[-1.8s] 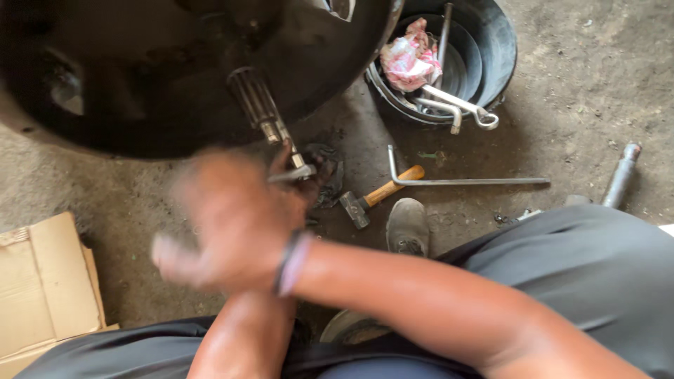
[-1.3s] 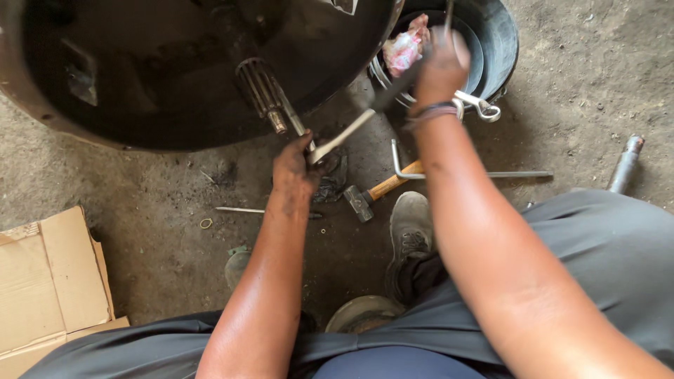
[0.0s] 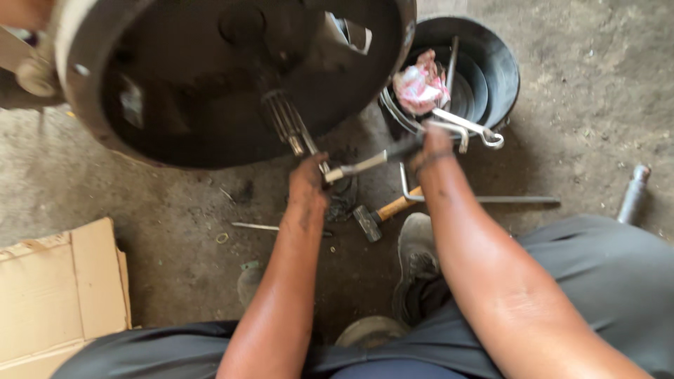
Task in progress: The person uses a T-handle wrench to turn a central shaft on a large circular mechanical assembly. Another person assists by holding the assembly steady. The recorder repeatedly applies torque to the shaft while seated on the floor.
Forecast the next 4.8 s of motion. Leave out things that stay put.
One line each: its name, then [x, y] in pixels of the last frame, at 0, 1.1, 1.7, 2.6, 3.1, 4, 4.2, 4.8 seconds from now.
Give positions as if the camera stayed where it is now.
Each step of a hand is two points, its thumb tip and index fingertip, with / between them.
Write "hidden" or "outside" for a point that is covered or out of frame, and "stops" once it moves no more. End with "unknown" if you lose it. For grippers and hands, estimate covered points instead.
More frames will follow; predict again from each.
ratchet wrench with dark grip and socket extension: [374, 161] [352, 152] [357, 164] [369, 163] [303, 188] [372, 156] [306, 186] [374, 165]
left hand: [322, 155]/[324, 157] [319, 161]/[323, 163] [325, 154]/[334, 162] [321, 161]/[321, 173] [275, 191]/[289, 184] [328, 151]/[329, 161] [299, 157]/[317, 154] [320, 149]/[328, 156]
right hand: [424, 111]/[416, 110] [406, 72]/[397, 75] [392, 109]/[389, 113] [430, 116]/[421, 121] [202, 227]/[220, 185] [425, 98]/[424, 94] [224, 219]/[236, 181] [418, 134]/[415, 134]

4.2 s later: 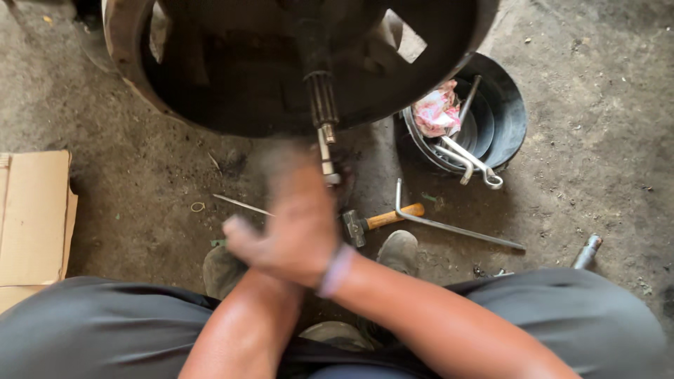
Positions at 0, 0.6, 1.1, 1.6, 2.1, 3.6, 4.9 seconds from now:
ratchet wrench with dark grip and socket extension: [330, 177] [379, 176] [336, 168] [376, 157] [379, 168] [302, 152] [379, 158]
left hand: [318, 148]/[335, 150] [333, 146]/[338, 155] [322, 148]/[338, 155] [330, 153]/[329, 160] [337, 153]/[334, 166] [279, 150]/[295, 159] [327, 149]/[331, 153]
right hand: [265, 188]/[285, 153] [426, 158]/[423, 157] [294, 162]/[317, 136] [470, 96]/[459, 104] [447, 105]/[442, 112] [288, 157]/[301, 151] [463, 100]/[449, 106]

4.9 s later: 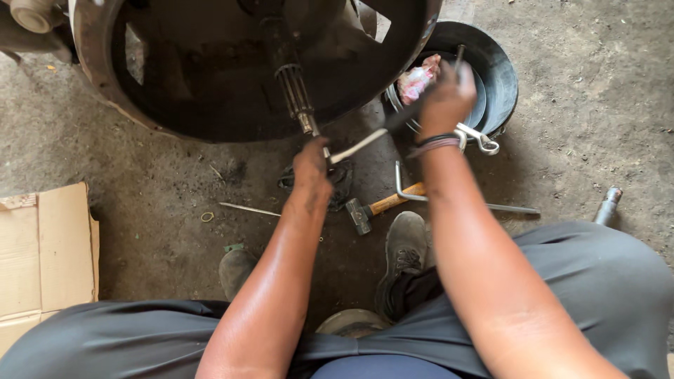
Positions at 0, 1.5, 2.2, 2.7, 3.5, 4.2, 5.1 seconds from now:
ratchet wrench with dark grip and socket extension: [374, 136] [372, 142] [378, 130] [320, 131] [370, 145] [378, 146] [377, 149]
left hand: [322, 136]/[328, 140] [339, 142]/[341, 148] [335, 139]/[341, 145] [331, 144]/[331, 138] [324, 144]/[323, 154] [332, 142]/[333, 151] [330, 142]/[334, 148]
right hand: [448, 63]/[435, 71] [436, 82]/[429, 77] [429, 73]/[433, 72] [327, 122]/[344, 97] [419, 96]/[425, 95] [432, 107]/[421, 110] [418, 106]/[415, 103]

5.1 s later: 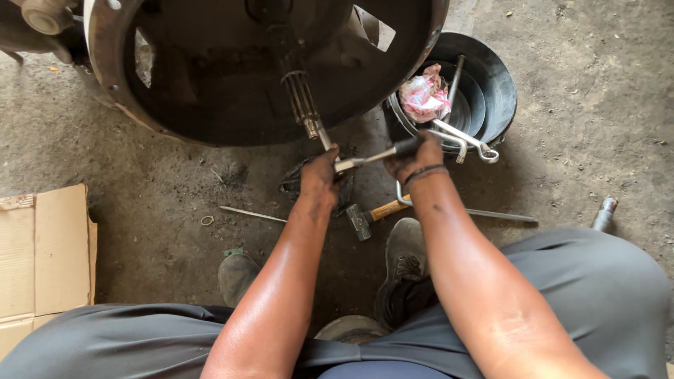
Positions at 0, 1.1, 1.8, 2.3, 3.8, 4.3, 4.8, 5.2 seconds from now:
ratchet wrench with dark grip and socket extension: [379, 156] [317, 148] [353, 152] [355, 150] [349, 150] [273, 173] [350, 158] [339, 150]
left hand: [333, 149]/[337, 154] [315, 146]/[324, 146] [305, 144]/[316, 145] [304, 149]/[311, 148] [309, 148]/[316, 148] [301, 153]/[312, 151] [295, 152]/[308, 146] [301, 147]/[311, 149]
right hand: [420, 114]/[417, 111] [318, 159]/[322, 149] [344, 146]/[339, 160] [345, 143]/[337, 150] [339, 148]/[344, 148] [291, 179]/[293, 168] [337, 156]/[334, 161] [335, 144]/[339, 149]

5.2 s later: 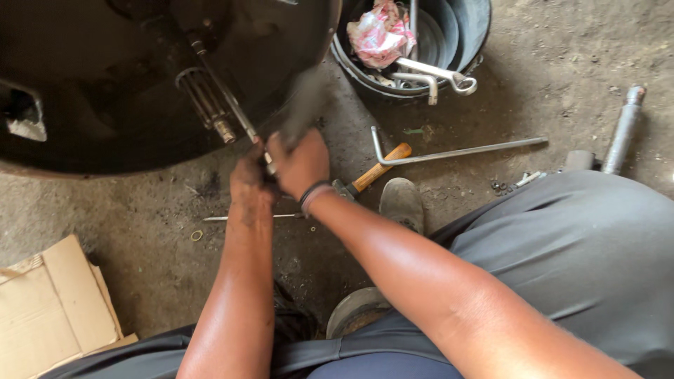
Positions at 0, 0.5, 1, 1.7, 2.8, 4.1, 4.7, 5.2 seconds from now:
ratchet wrench with dark grip and socket extension: [289, 139] [204, 200] [316, 130] [312, 135] [222, 159] [173, 225] [209, 195] [195, 183]
left hand: [251, 146]/[263, 144] [242, 158]/[253, 157] [257, 139]/[268, 137] [257, 147]/[264, 143] [234, 148]/[247, 138] [198, 190]/[220, 173] [194, 190]/[216, 177] [205, 172]/[209, 182]
right hand: [271, 139]/[280, 142] [220, 210]/[217, 189] [286, 132]/[288, 140] [287, 136]/[290, 142] [232, 171]/[243, 157] [188, 230]/[187, 226] [206, 192]/[211, 190] [235, 88]/[231, 102]

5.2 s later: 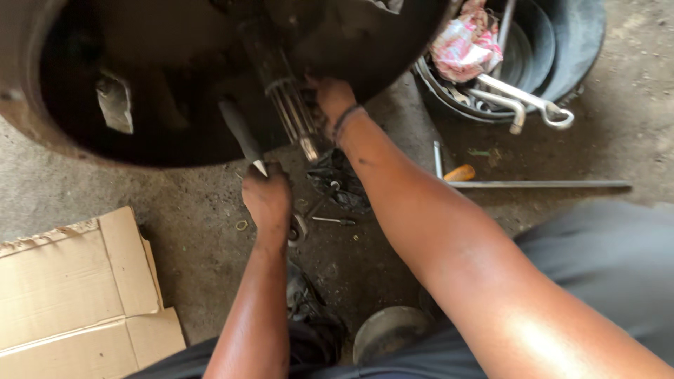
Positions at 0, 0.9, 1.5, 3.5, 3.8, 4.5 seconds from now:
ratchet wrench with dark grip and socket extension: [261, 168] [264, 165] [262, 163] [259, 243] [244, 215] [282, 165]
left hand: [273, 160]/[273, 170] [274, 162]/[275, 169] [272, 160]/[275, 166] [248, 197]/[249, 189] [247, 181]/[257, 179] [305, 160]/[315, 161]
right hand: [310, 76]/[303, 89] [267, 71]/[273, 74] [276, 64]/[281, 68] [572, 239]/[569, 239] [595, 204]/[593, 205] [389, 149]/[401, 132]

